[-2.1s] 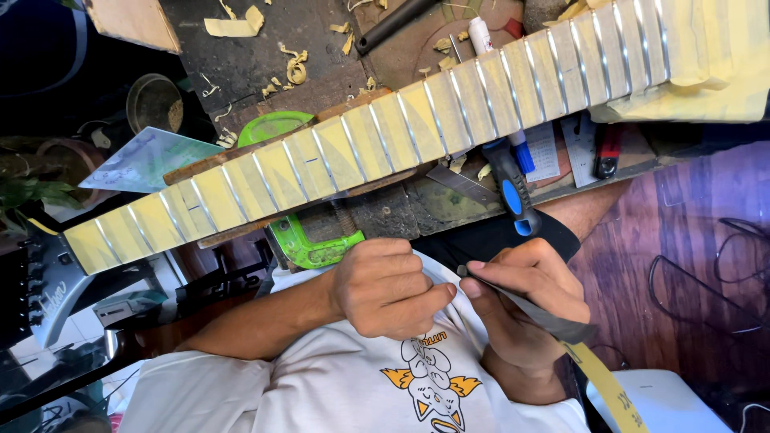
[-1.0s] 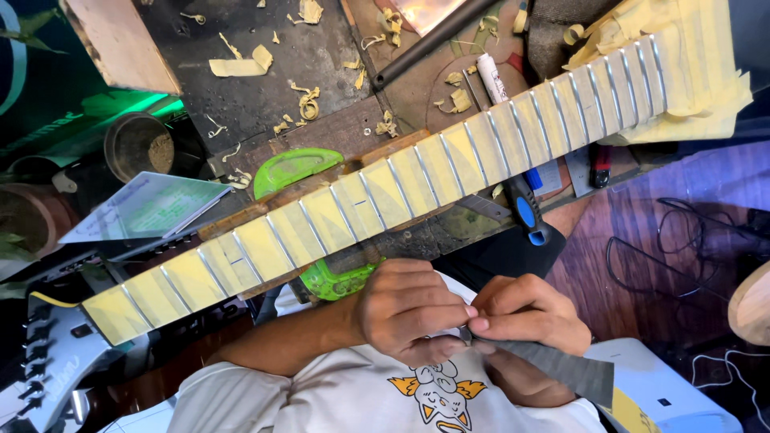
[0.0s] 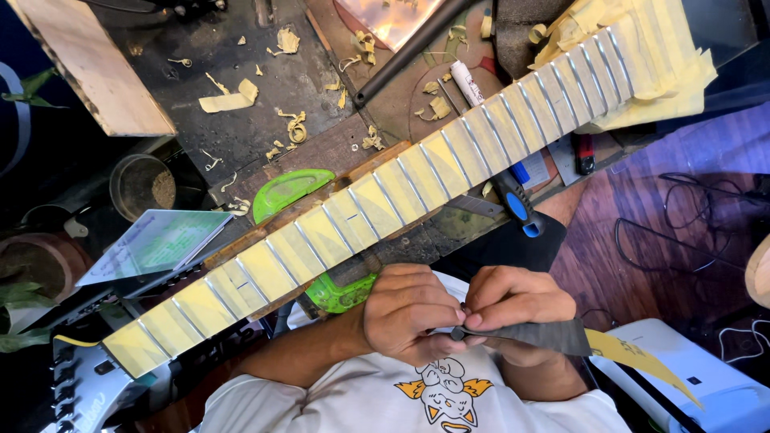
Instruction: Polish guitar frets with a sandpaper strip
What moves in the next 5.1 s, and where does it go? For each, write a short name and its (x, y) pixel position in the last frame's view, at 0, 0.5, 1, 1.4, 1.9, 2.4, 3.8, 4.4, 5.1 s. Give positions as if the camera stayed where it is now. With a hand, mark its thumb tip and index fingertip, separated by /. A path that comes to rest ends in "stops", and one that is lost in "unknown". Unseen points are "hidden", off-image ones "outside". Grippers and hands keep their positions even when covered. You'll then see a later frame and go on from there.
grey and yellow sandpaper strip: (563, 338) (554, 296) (552, 311) (555, 334) (532, 342) (516, 352) (518, 289) (520, 266) (538, 321)
left hand: (459, 346)/(462, 319) (461, 303)/(463, 277) (459, 291)/(459, 281) (467, 304)/(462, 279) (462, 298)/(459, 278) (472, 301)/(466, 278) (466, 315)/(473, 294) (481, 302)/(479, 280) (471, 319)/(475, 300)
right hand: (467, 340)/(469, 326) (471, 295)/(478, 283) (459, 308)/(479, 272) (457, 308)/(477, 276) (458, 295)/(485, 277) (474, 292)/(480, 269) (490, 302)/(496, 267) (487, 294)/(485, 259) (488, 318)/(480, 292)

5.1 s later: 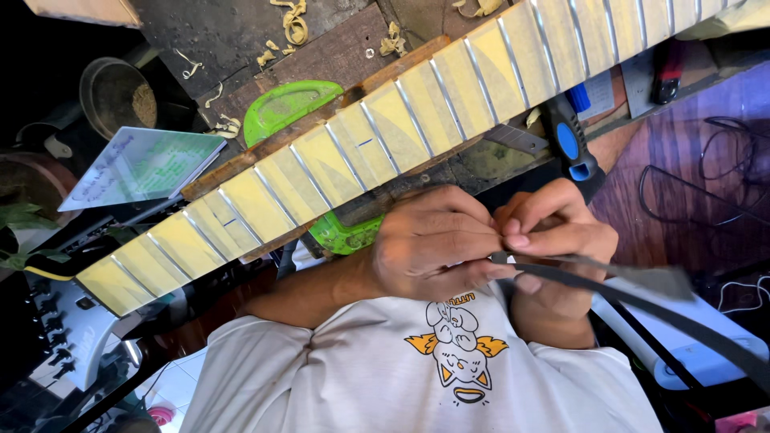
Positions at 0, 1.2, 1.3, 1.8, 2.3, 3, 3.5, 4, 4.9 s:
grey and yellow sandpaper strip: (590, 277) (620, 298) (622, 307) (615, 313) (681, 293) (659, 201) (614, 216) (497, 128) (537, 204)
left hand: (507, 271)/(511, 248) (490, 249)/(514, 249) (489, 249)/(515, 249) (506, 252)/(513, 246) (390, 282)/(380, 246) (423, 175)/(380, 90) (439, 176)/(390, 72) (392, 178)/(389, 100) (426, 174)/(393, 90)
right hand: (522, 268)/(515, 238) (511, 263)/(521, 239) (503, 268)/(524, 235) (505, 240)/(521, 232) (545, 232)/(571, 216) (546, 120)/(571, 108) (524, 97)/(547, 89) (498, 10)/(513, 6) (519, 70)/(536, 62)

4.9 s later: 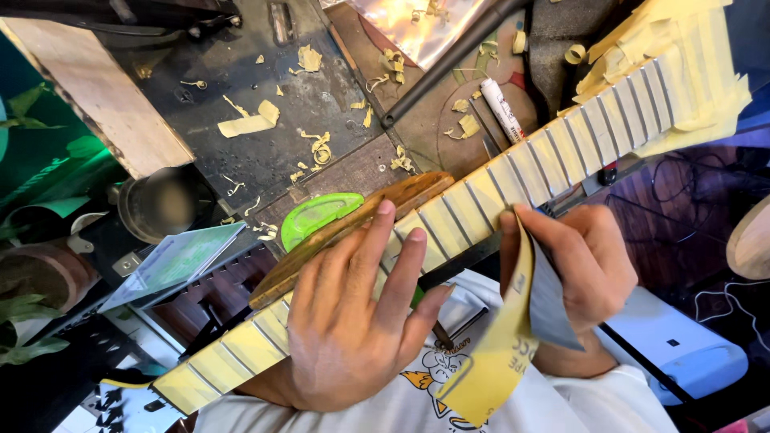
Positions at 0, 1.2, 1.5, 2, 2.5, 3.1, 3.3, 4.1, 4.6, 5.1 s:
grey and yellow sandpaper strip: (527, 301) (440, 212) (532, 309) (521, 308) (514, 307) (453, 243) (511, 297) (594, 308) (480, 261) (447, 247)
left hand: (446, 290)/(418, 235) (440, 291)/(410, 244) (449, 292)/(419, 238) (450, 294)/(419, 238) (442, 285)/(421, 241) (438, 272)/(416, 254) (450, 292)/(419, 246) (451, 293)/(423, 239) (448, 301)/(413, 240) (436, 304)/(417, 245)
right hand: (500, 201)/(511, 198) (484, 180)/(494, 160) (505, 208)/(517, 204) (502, 205)/(514, 203) (505, 204)/(513, 202) (496, 187)/(499, 172) (498, 200)/(508, 195) (527, 240)/(542, 232) (490, 181)/(503, 177) (490, 188)/(497, 169)

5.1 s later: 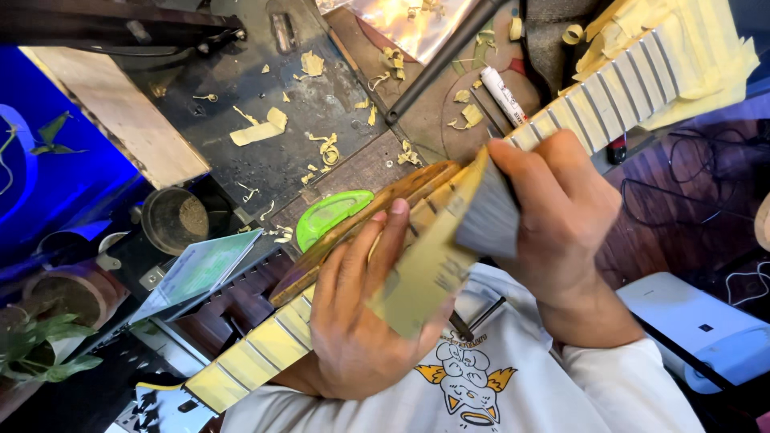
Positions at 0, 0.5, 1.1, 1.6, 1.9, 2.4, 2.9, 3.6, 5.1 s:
grey and yellow sandpaper strip: (457, 235) (441, 215) (528, 286) (530, 298) (454, 240) (502, 279) (512, 294) (437, 229) (515, 307)
left hand: (451, 288)/(427, 232) (453, 284)/(422, 230) (461, 284)/(430, 233) (458, 283)/(432, 231) (457, 282)/(426, 233) (448, 272)/(430, 235) (457, 275)/(430, 232) (446, 269)/(428, 233) (456, 273)/(431, 233)
right hand: (495, 173)/(501, 154) (493, 174)/(498, 150) (507, 190)/(513, 181) (510, 196)/(519, 188) (494, 175)/(498, 160) (503, 197)/(508, 179) (513, 201)/(514, 185) (502, 172)/(499, 155) (528, 217)/(526, 199)

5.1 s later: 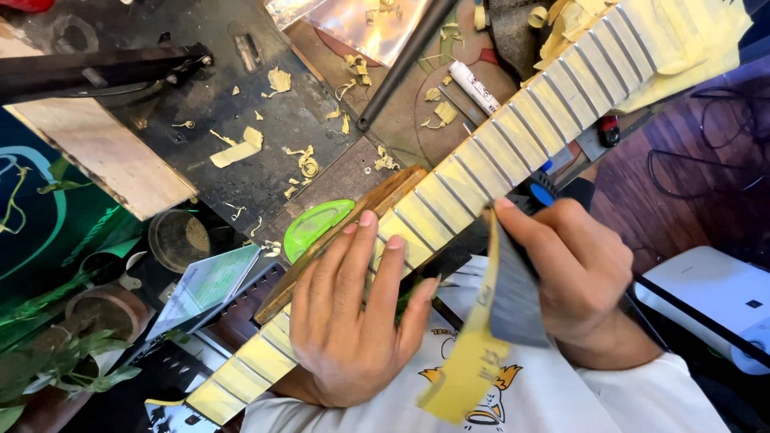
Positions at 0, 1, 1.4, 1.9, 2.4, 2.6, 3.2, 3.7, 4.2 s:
grey and yellow sandpaper strip: (493, 310) (434, 243) (410, 219) (453, 256) (485, 292) (436, 256) (435, 264) (480, 294) (495, 298)
left hand: (425, 282)/(398, 243) (427, 281)/(393, 251) (422, 272)/(393, 235) (409, 278)/(397, 241) (432, 278)/(399, 243) (432, 282)/(399, 246) (424, 286)/(383, 231) (432, 281)/(400, 240) (429, 276)/(403, 242)
right hand: (501, 216)/(499, 197) (472, 172)/(470, 160) (464, 169)/(464, 155) (483, 179)/(478, 168) (502, 198)/(489, 179) (482, 181)/(477, 158) (479, 193)/(478, 162) (500, 211)/(494, 180) (515, 207)/(499, 181)

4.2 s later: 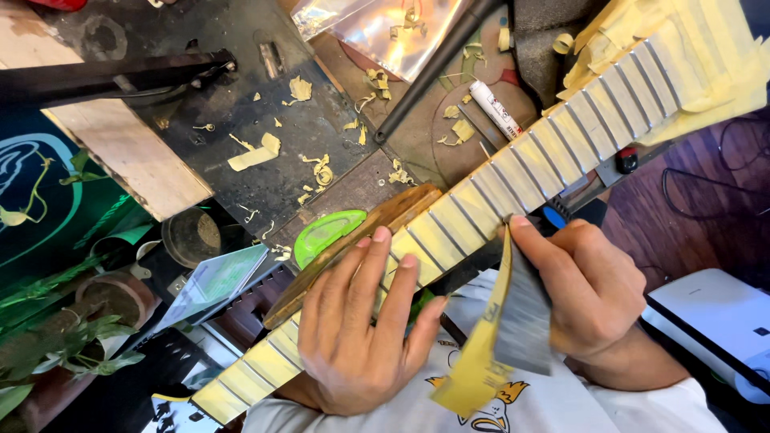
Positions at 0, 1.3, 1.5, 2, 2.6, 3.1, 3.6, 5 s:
grey and yellow sandpaper strip: (498, 322) (503, 322) (403, 249) (622, 278) (433, 255) (561, 339) (499, 324) (664, 361)
left hand: (434, 296)/(410, 261) (439, 298)/(409, 260) (441, 298)/(389, 244) (442, 294)/(411, 256) (425, 289)/(406, 266) (440, 298)/(411, 258) (438, 300)/(410, 260) (529, 371)/(515, 337)
right hand: (523, 233)/(509, 205) (526, 236)/(514, 210) (481, 187)/(481, 168) (527, 236)/(533, 224) (482, 186)/(482, 175) (519, 236)/(528, 233) (498, 216)/(507, 207) (546, 323)/(548, 303)

